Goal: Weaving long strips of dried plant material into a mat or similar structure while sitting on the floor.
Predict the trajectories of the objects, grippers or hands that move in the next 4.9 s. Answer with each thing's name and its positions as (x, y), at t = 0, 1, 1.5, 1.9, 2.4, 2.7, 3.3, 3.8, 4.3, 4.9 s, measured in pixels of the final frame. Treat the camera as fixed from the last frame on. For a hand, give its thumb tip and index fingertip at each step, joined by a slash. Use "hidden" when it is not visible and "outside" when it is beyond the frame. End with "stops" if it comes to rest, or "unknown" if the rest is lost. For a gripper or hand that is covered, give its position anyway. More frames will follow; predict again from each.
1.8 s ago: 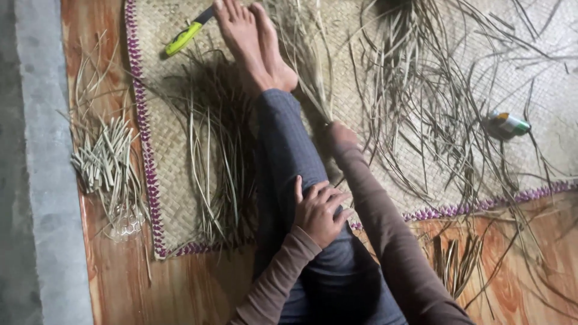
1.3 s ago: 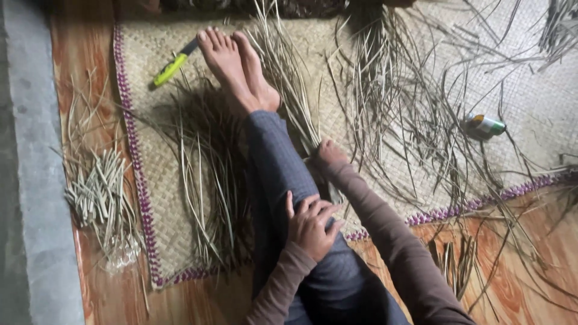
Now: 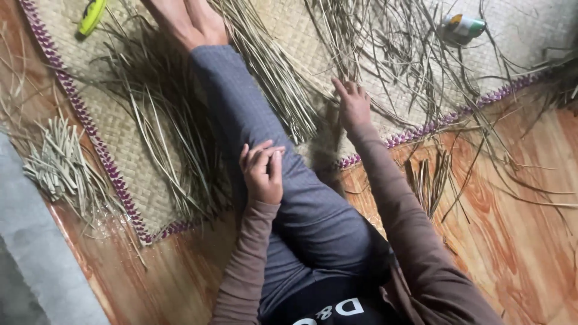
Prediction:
long dried plant strip: hidden hidden (365, 83) (366, 86) (378, 95) (357, 112) (385, 155) (438, 181) (409, 177) (405, 149)
left hand: (280, 151)/(285, 151) (297, 87)/(264, 94) (317, 99)/(301, 78) (343, 119)/(339, 109) (352, 124)/(351, 121) (370, 139)/(370, 143) (376, 138)/(375, 139) (397, 173)/(401, 173) (368, 160)/(369, 156) (368, 170)/(368, 167)
right hand: (343, 97)/(333, 79) (373, 96)/(367, 94) (369, 120)/(375, 120) (373, 121)/(380, 123) (391, 117)/(397, 105) (375, 137)/(381, 127) (498, 252)/(497, 251) (440, 184)/(427, 186) (397, 173)/(392, 164) (380, 164)/(371, 160)

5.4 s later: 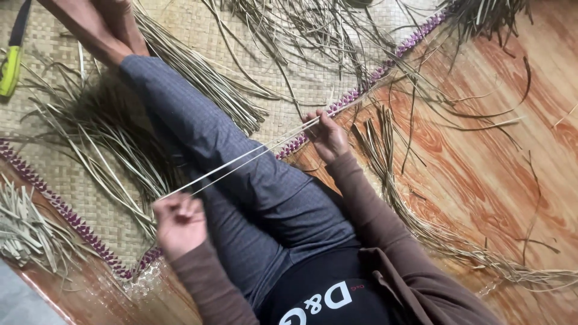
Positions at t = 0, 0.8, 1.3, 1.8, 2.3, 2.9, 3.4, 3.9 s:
long dried plant strip: (266, 149) (246, 162) (275, 148) (242, 147) (253, 159) (176, 154) (174, 162) (174, 163)
left hand: (163, 203)/(164, 207) (111, 235)/(91, 230) (164, 197)/(164, 196) (192, 180)/(184, 181) (242, 177)/(234, 180) (245, 185)/(243, 182) (261, 188)/(257, 181) (267, 183)/(268, 184)
right hand: (324, 112)/(319, 110) (333, 117)/(329, 115) (386, 90)/(380, 90) (388, 96)/(380, 107) (252, 170)/(251, 178) (280, 176)/(275, 170) (276, 183)/(273, 165) (274, 183)/(274, 179)

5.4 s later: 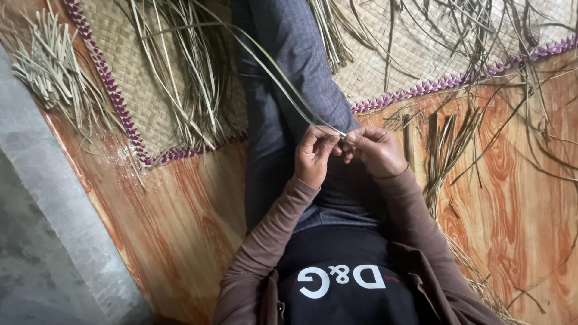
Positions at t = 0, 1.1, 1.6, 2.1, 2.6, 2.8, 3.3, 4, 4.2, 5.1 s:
long dried plant strip: (266, 68) (258, 65) (275, 101) (189, 173) (81, 62) (137, 37) (114, 41) (127, 32) hidden hidden
left hand: (336, 135)/(336, 135) (328, 125)/(330, 124) (284, 102)/(284, 99) (118, 178)/(94, 171) (96, 66)/(74, 48) (150, 69)/(141, 54) (129, 64)/(132, 55) (162, 48)/(132, 35) (171, 55)/(148, 18) (223, 123)/(198, 104)
right hand: (349, 136)/(349, 138) (346, 146)/(346, 139) (376, 138)/(377, 130) (307, 184)/(305, 183) (286, 185)/(280, 180) (291, 179)/(285, 175) (297, 176)/(292, 172) (299, 167)/(293, 164) (299, 162)/(292, 159) (379, 117)/(373, 112)

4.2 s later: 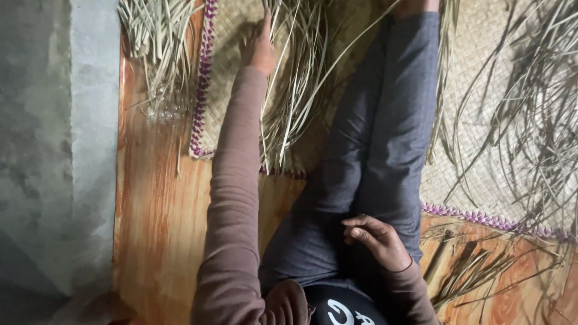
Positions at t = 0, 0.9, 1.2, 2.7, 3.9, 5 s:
long dried plant strip: hidden hidden (448, 170) (463, 232) (500, 273) (482, 228)
left hand: (264, 50)/(266, 8) (287, 149)/(275, 120) (386, 180)/(399, 166) (467, 202)/(461, 202) (475, 222)/(469, 218) (457, 246)/(456, 244)
right hand: (354, 234)/(345, 225) (444, 229)/(441, 222) (444, 192)/(451, 191) (498, 305)/(500, 297) (478, 228)/(472, 219) (470, 222)/(467, 216)

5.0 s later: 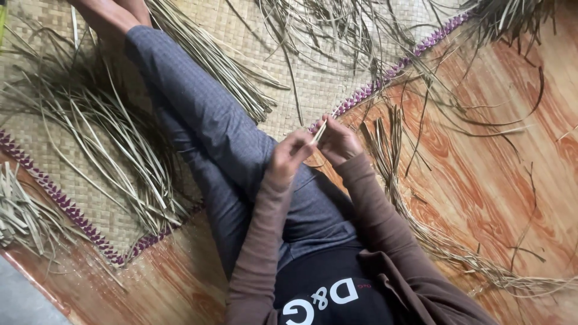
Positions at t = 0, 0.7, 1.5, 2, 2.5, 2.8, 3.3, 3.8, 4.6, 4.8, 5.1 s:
long dried plant strip: (330, 116) (259, 153) (296, 130) (332, 108) (310, 111) (316, 117) (327, 99) (235, 67) hidden hidden hidden
left hand: (315, 147)/(313, 146) (118, 218)/(128, 214) (173, 177)/(173, 176) (268, 156)/(260, 156) (272, 160)/(267, 166) (262, 165)/(252, 176) (263, 178)/(259, 184) (274, 176)/(273, 169) (281, 167)/(285, 166) (293, 136)/(289, 129) (284, 127)/(274, 119)
right hand: (331, 117)/(326, 115) (342, 110)/(340, 106) (400, 90)/(392, 88) (289, 146)/(283, 146) (285, 141)/(279, 143) (310, 122)/(302, 122) (352, 58)/(346, 64) (210, 34)/(208, 39) (284, 85)/(284, 82) (279, 117)/(279, 112) (297, 114)/(302, 111)

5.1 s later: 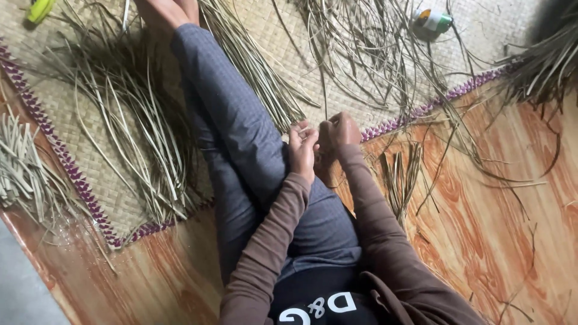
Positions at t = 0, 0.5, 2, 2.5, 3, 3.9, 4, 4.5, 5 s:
long dried plant strip: (323, 86) (325, 95) (361, 141) (295, 156) (300, 152) (355, 128) (377, 122) (247, 41) (259, 53)
left hand: (317, 133)/(308, 123) (340, 129)/(336, 133) (303, 167)/(301, 178) (183, 190)/(188, 191) (208, 175)/(206, 175) (307, 162)/(306, 159) (322, 166)/(321, 162) (320, 162)/(323, 153) (328, 167)/(332, 166)
right hand: (327, 124)/(331, 122) (350, 173)/(352, 177) (371, 132)/(366, 131) (372, 134)/(368, 132) (391, 132)/(387, 130) (347, 155)/(334, 142) (341, 149)/(332, 135) (275, 71)/(272, 69) (283, 84)/(280, 75)

